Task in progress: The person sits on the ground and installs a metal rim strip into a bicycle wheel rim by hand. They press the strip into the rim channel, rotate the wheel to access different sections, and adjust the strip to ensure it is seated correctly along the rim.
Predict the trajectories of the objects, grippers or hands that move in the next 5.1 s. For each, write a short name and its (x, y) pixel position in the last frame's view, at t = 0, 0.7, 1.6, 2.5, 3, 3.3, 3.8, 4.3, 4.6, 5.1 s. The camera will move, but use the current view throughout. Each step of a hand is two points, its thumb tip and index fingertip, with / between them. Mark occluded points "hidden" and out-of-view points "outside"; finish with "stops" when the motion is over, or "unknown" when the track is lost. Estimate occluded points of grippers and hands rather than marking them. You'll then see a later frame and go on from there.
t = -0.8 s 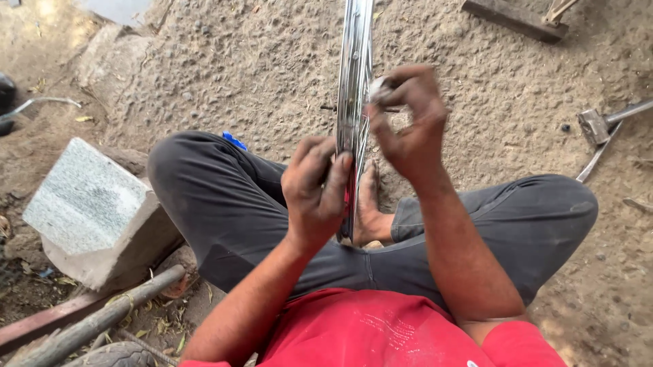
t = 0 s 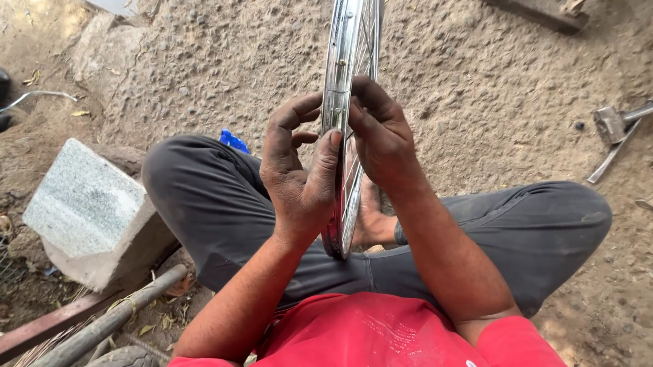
chrome spoked bicycle wheel: (347, 107) (361, 95) (360, 96) (361, 99) (367, 102) (363, 96) (365, 94) (370, 105) (370, 106) (355, 110)
small round metal spoke wrench: hidden hidden hidden hidden hidden hidden hidden hidden (395, 126) (374, 137)
left hand: (337, 135)/(316, 104) (351, 133)/(338, 94) (364, 124)/(335, 97) (368, 138)/(335, 97) (367, 156)/(354, 136) (365, 103)/(364, 105) (371, 114)/(351, 94) (368, 128)/(351, 107) (366, 131)/(346, 107) (350, 125)/(337, 80)
right hand: (355, 108)/(344, 84) (360, 126)/(368, 125) (387, 107)/(374, 90) (384, 114)/(393, 112) (390, 105)/(398, 104) (383, 105)/(386, 86) (386, 97)/(373, 80) (373, 121)/(376, 92) (363, 114)/(386, 114) (350, 123)/(362, 126)

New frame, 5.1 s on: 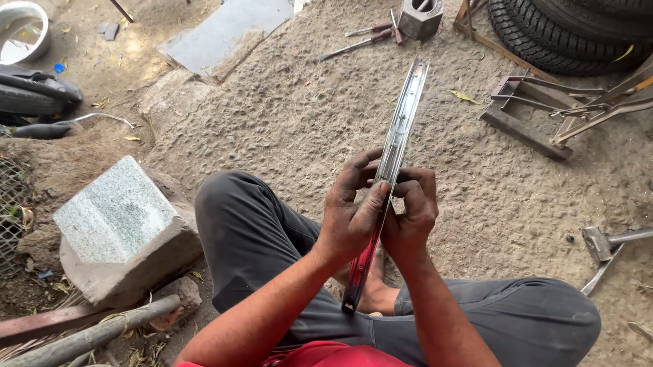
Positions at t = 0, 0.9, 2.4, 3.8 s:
small round metal spoke wrench: (398, 204) hidden (416, 171) (443, 166)
left hand: (384, 188)/(380, 154) (400, 191)/(386, 165) (380, 205)/(381, 200) (382, 206)/(374, 180)
right hand: (380, 189)/(389, 193) (408, 194)/(411, 166) (412, 186)/(428, 174) (454, 170)/(450, 167)

